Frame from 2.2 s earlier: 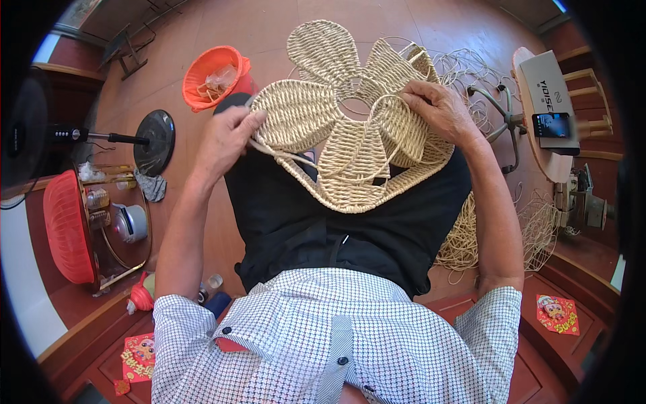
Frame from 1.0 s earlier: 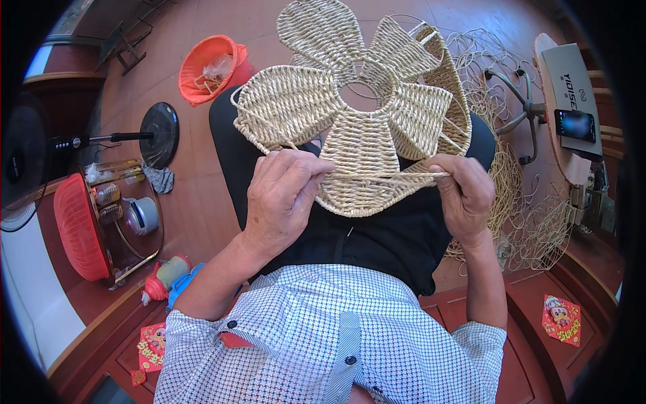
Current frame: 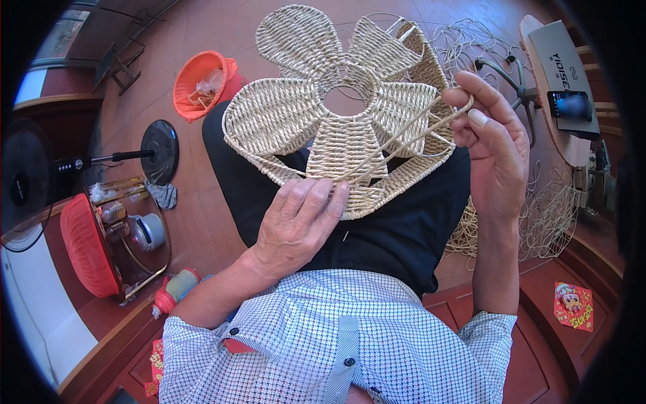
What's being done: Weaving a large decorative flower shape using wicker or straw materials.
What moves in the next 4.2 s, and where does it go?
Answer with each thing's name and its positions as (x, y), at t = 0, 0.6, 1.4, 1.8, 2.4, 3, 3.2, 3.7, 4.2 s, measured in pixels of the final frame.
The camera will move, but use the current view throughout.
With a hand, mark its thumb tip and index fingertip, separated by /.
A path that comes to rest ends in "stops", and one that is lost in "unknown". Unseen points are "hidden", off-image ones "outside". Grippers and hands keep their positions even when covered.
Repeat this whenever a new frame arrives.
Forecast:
long straw cord: (414, 134) (372, 103) (355, 82) (375, 144) (417, 202) (378, 186) (364, 171) (374, 187) (374, 194)
left hand: (324, 210)/(344, 184) (332, 210)/(340, 181) (333, 188)/(337, 162) (338, 180)/(338, 170) (329, 199)/(346, 184) (341, 190)/(342, 181) (335, 193)/(336, 182) (337, 192)/(339, 182) (335, 202)/(340, 189)
right hand: (476, 110)/(461, 73) (428, 155)/(425, 120) (373, 179)/(355, 160) (372, 181)/(353, 161) (370, 182)/(354, 160) (368, 179)/(353, 165) (369, 176)/(352, 162) (373, 187)/(356, 158) (366, 179)/(351, 163)

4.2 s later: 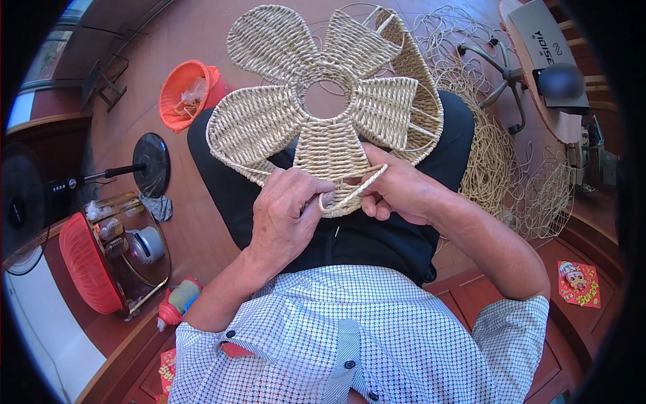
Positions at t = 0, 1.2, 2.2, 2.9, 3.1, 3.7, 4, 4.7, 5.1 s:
long straw cord: (361, 189) (359, 154) (352, 188) (379, 176) (386, 171) (446, 166) (462, 171) (384, 171) (460, 186)
left hand: (323, 200)/(326, 186) (334, 188)/(330, 187) (342, 201)/(345, 191) (255, 160)/(252, 154) (260, 161)/(257, 152) (261, 163)/(262, 156) stops
right hand: (353, 174)/(337, 159) (348, 180)/(342, 142) (358, 194)/(356, 182) (429, 183)/(436, 184) (436, 183)/(450, 180) (541, 159)/(545, 160) (574, 185)/(572, 183) (414, 166)/(412, 164) (597, 216)/(597, 220)

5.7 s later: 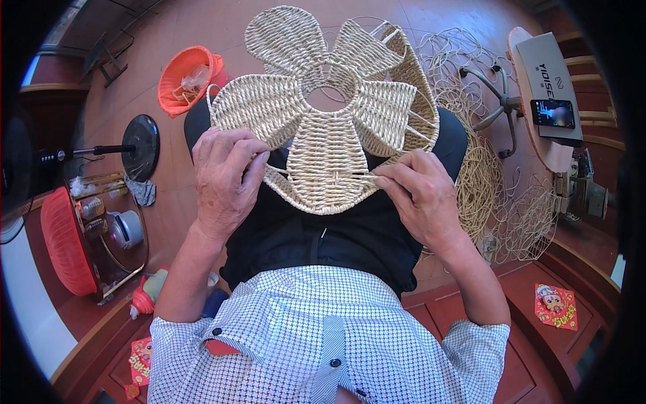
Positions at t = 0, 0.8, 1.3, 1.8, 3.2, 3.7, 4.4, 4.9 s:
woven straw flower basket: (327, 115) (336, 116) (326, 124) (328, 125) (327, 127) (328, 127) (324, 128) (315, 128)
long straw cord: (358, 176) (412, 200) (365, 191) (363, 190) (416, 190) stops
left hand: (260, 153)/(261, 147) (271, 159)/(270, 153) (294, 214)/(278, 190) (291, 208)/(279, 186) (339, 218)/(352, 189) (340, 220)/(349, 191) (324, 203)/(340, 185) (326, 197)/(335, 186)
right hand: (388, 177)/(389, 171) (552, 219)/(557, 213) (385, 197)/(389, 192) (383, 194)/(393, 198) (374, 208)/(374, 179) (375, 211)/(373, 164) (369, 206)/(370, 166) (341, 193)/(346, 155)

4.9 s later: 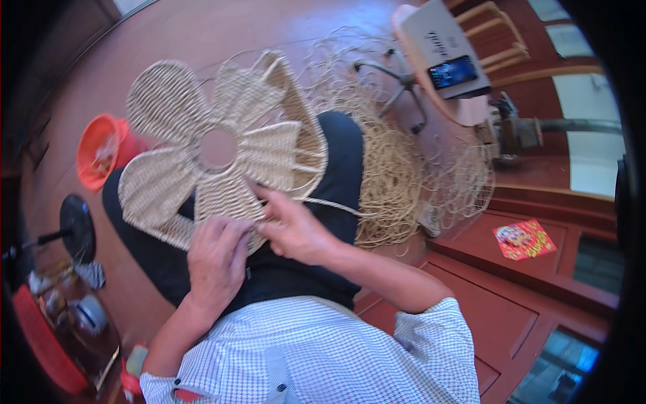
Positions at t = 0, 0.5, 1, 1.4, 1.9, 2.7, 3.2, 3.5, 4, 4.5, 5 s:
long straw cord: (328, 203) (330, 204) (331, 200) (335, 198) (247, 203) (275, 270) (306, 212) (297, 204) (319, 191) (324, 188) (328, 186)
left hand: (244, 237)/(248, 225) (250, 232)/(251, 224) (254, 238)/(256, 230) (268, 246)/(268, 230) (61, 218)/(71, 216) (54, 304)/(55, 307) (262, 230)/(258, 225) (275, 220)/(264, 221) (271, 218)/(268, 200) (247, 226)/(242, 220) (249, 231)/(253, 221)
right hand: (259, 227)/(254, 188) (263, 228)/(254, 186) (265, 232)/(255, 188) (272, 242)/(262, 196) (404, 155)/(393, 144) (497, 159)/(491, 163) (341, 202)/(338, 191) (324, 216)/(320, 206) (298, 226)/(286, 196) (290, 231)/(275, 188) (283, 229)/(264, 189)

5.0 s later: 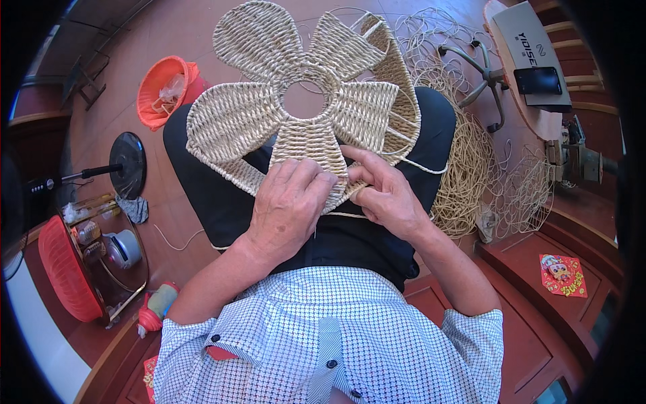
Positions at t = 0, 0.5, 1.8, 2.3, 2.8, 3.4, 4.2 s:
long straw cord: (412, 163) (413, 163) (258, 183) (229, 191) (261, 173) (252, 163) (327, 248)
left hand: (324, 191)/(330, 182) (331, 194)/(338, 182) (84, 164)/(91, 157) (52, 98)/(65, 87) (82, 142)/(91, 147) (49, 223)/(60, 223) (281, 218)/(265, 214)
right hand: (358, 196)/(344, 152) (355, 197)/(344, 154) (438, 157)/(424, 151) (357, 223)/(353, 205) (382, 172)/(394, 168) (402, 136)/(402, 108) (374, 189)/(374, 179)

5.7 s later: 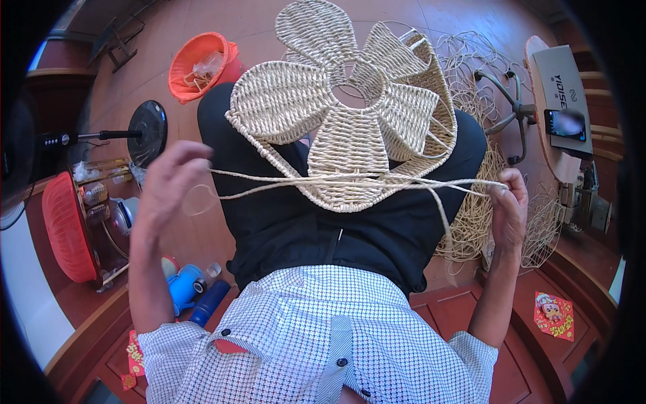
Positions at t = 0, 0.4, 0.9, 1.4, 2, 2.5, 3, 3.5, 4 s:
long straw cord: (348, 179) (375, 176) (292, 197) (296, 172) (316, 246) (336, 252) (425, 252) (430, 250) (402, 176)
left hand: (199, 170)/(202, 160) (259, 179)/(263, 191) (69, 187)/(104, 162) (98, 152)/(124, 139) (74, 140)/(92, 119) (95, 158)/(132, 126) (404, 259)/(397, 259) (397, 273)/(388, 271) (327, 215)/(340, 203)
right hand: (497, 186)/(500, 175) (491, 206)/(490, 188) (486, 162)/(469, 168) (518, 173)/(512, 176) (536, 225)/(535, 228) (556, 240)/(553, 240) (470, 195)/(432, 203) (557, 102)/(533, 80) (425, 182)/(424, 175)

